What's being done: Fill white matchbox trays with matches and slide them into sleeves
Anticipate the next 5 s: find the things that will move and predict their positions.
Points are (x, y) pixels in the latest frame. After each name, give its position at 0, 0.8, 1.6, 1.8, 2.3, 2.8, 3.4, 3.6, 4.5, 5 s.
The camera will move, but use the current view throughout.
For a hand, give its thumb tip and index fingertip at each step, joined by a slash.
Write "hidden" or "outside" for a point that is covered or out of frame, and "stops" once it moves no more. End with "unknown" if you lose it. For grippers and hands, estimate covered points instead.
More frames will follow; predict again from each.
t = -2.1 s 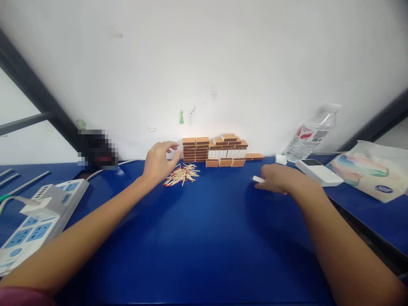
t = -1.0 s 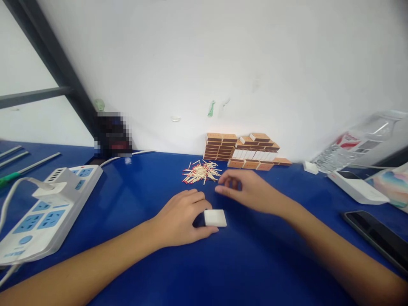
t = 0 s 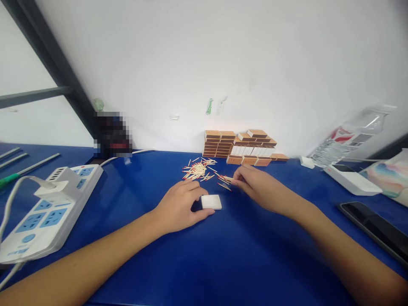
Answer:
white matchbox tray: (211, 202) (213, 201) (213, 202) (213, 203) (209, 204) (213, 206) (215, 212) (214, 211) (216, 206) (215, 206)
small bunch of red-tipped matches: (224, 179) (212, 201) (212, 203) (213, 203) (208, 203) (212, 206) (214, 212) (214, 211) (215, 208) (215, 207)
left hand: (212, 211)/(208, 200) (212, 210)/(206, 201) (213, 211)/(207, 201) (212, 211)/(207, 200) (213, 212)/(206, 204) (215, 214)/(208, 205) (216, 220)/(206, 209) (216, 220)/(207, 208) (214, 215)/(207, 204) (214, 214)/(207, 204)
right hand: (233, 179)/(236, 185) (220, 199)/(220, 199) (222, 200)/(224, 207) (221, 198)/(222, 204) (211, 206)/(213, 209) (214, 206)/(219, 210) (212, 207)/(216, 208) (212, 206)/(218, 209) (230, 190)/(232, 193) (229, 188)/(222, 185)

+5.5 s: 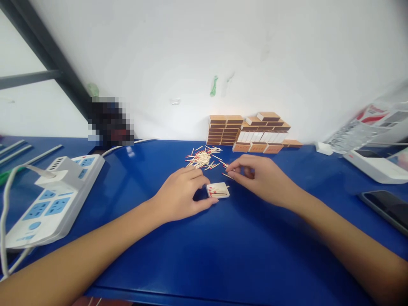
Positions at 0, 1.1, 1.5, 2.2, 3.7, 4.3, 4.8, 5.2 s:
white matchbox tray: (218, 190) (218, 192) (219, 193) (216, 186) (218, 192) (216, 192) (221, 198) (222, 198)
few red-tipped matches: (228, 171) (220, 192) hidden hidden hidden hidden hidden hidden
few red-tipped matches: hidden hidden (211, 159) (214, 182) hidden hidden hidden hidden
red-tipped match: hidden hidden hidden hidden (227, 170) (217, 190) hidden hidden
red-tipped match: hidden hidden hidden hidden hidden (235, 155) (236, 154) (227, 155)
left hand: (217, 201)/(209, 190) (217, 201)/(209, 191) (218, 203)/(210, 193) (215, 195)/(207, 187) (217, 201)/(210, 190) (216, 199)/(209, 191) (220, 207)/(213, 194) (221, 209)/(214, 195)
right hand: (228, 173)/(226, 174) (223, 181)/(224, 186) (212, 166)/(212, 167) (218, 175)/(220, 179) (232, 169)/(236, 173) (219, 189)/(222, 191) (244, 154)/(241, 157) (235, 157)/(229, 154)

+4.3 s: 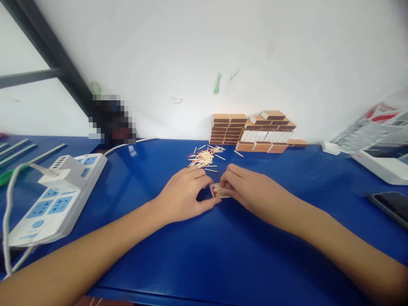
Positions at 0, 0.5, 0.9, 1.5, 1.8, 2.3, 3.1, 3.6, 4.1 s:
white matchbox tray: (219, 191) (225, 197) (226, 198) (226, 194) (225, 196) (223, 191) (223, 193) stops
red-tipped match: (239, 154) (239, 153) (230, 154) (233, 157) (230, 171) (229, 176) (229, 179) hidden hidden
red-tipped match: hidden (233, 173) (233, 173) (233, 173) (232, 173) (232, 183) hidden hidden hidden
left hand: (220, 199)/(212, 190) (224, 207)/(216, 194) (225, 209)/(217, 195) (223, 205)/(218, 192) (224, 205)/(217, 193) (221, 201)/(214, 189) (222, 205)/(215, 192) stops
right hand: (223, 189)/(225, 191) (248, 154)/(244, 156) (239, 156)/(232, 153) (236, 155)/(236, 158) (232, 166)/(235, 171) (232, 174)/(234, 180) (230, 178)/(235, 183) (221, 156)/(217, 149) (220, 156)/(222, 158)

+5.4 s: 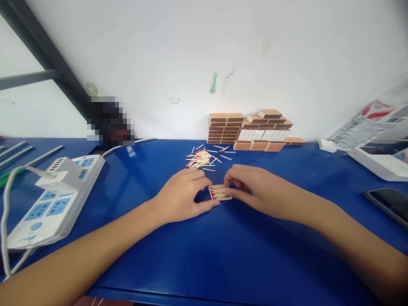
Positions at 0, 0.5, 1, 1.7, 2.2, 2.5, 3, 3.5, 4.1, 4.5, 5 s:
white matchbox tray: (220, 193) (220, 193) (214, 193) (215, 196) (220, 188) (215, 184) (216, 182) (216, 185) (219, 189) stops
small bunch of red-tipped matches: (221, 192) (220, 193) hidden hidden (222, 187) (217, 183) hidden hidden hidden hidden hidden
left hand: (219, 202)/(212, 191) (219, 201)/(211, 192) (219, 201)/(207, 195) (216, 204)/(205, 197) (216, 199)/(211, 190) (212, 192)/(208, 184) (212, 191)/(208, 184) (213, 194)/(209, 187) (214, 197)/(212, 187) stops
right hand: (227, 189)/(230, 191) (223, 190)/(227, 192) (219, 197)/(220, 202) (218, 195)/(219, 202) (225, 171)/(222, 175) (221, 179)/(221, 181) (226, 184)/(232, 189) (226, 183)/(231, 187) (226, 181)/(227, 187) (218, 191)/(221, 195) (219, 190)/(224, 193)

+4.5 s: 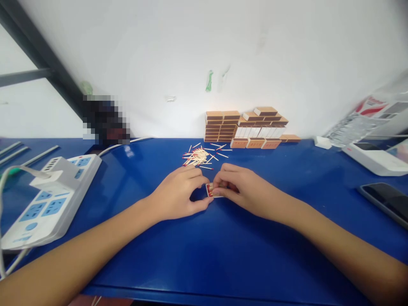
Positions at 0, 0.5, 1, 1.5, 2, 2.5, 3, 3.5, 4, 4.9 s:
white matchbox tray: (215, 190) (215, 190) (218, 190) (213, 181) (212, 178) (214, 184) (211, 182) (213, 183) (215, 188) (216, 189)
left hand: (212, 197)/(208, 189) (211, 197)/(208, 188) (212, 198)/(207, 191) (208, 190)/(206, 183) (204, 183)/(202, 176) (207, 193)/(207, 184) (207, 189)/(204, 182) (207, 192)/(206, 183) (210, 197)/(209, 187) (212, 198)/(209, 188)
right hand: (215, 188)/(217, 192) (215, 187)/(220, 190) (219, 184)/(220, 190) (222, 175)/(220, 182) (230, 165)/(230, 171) (218, 157)/(222, 158) (237, 152)/(239, 156) (223, 176)/(225, 179) (232, 158)/(225, 163) (229, 148)/(232, 150)

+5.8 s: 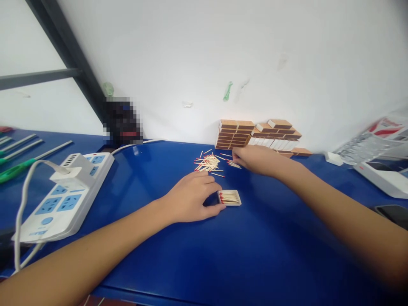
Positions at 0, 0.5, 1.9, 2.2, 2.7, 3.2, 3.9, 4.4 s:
small bundle of red-tipped matches: (234, 164) (234, 165) (240, 176) (240, 175) (241, 176) (239, 177) (226, 195) (228, 193)
right hand: (235, 159)/(238, 162) (240, 162)/(243, 164) (245, 176)/(248, 177) (244, 175)/(249, 178) (249, 180)/(251, 180) (247, 179)/(250, 180) (231, 193)/(236, 194) (236, 190)/(240, 194)

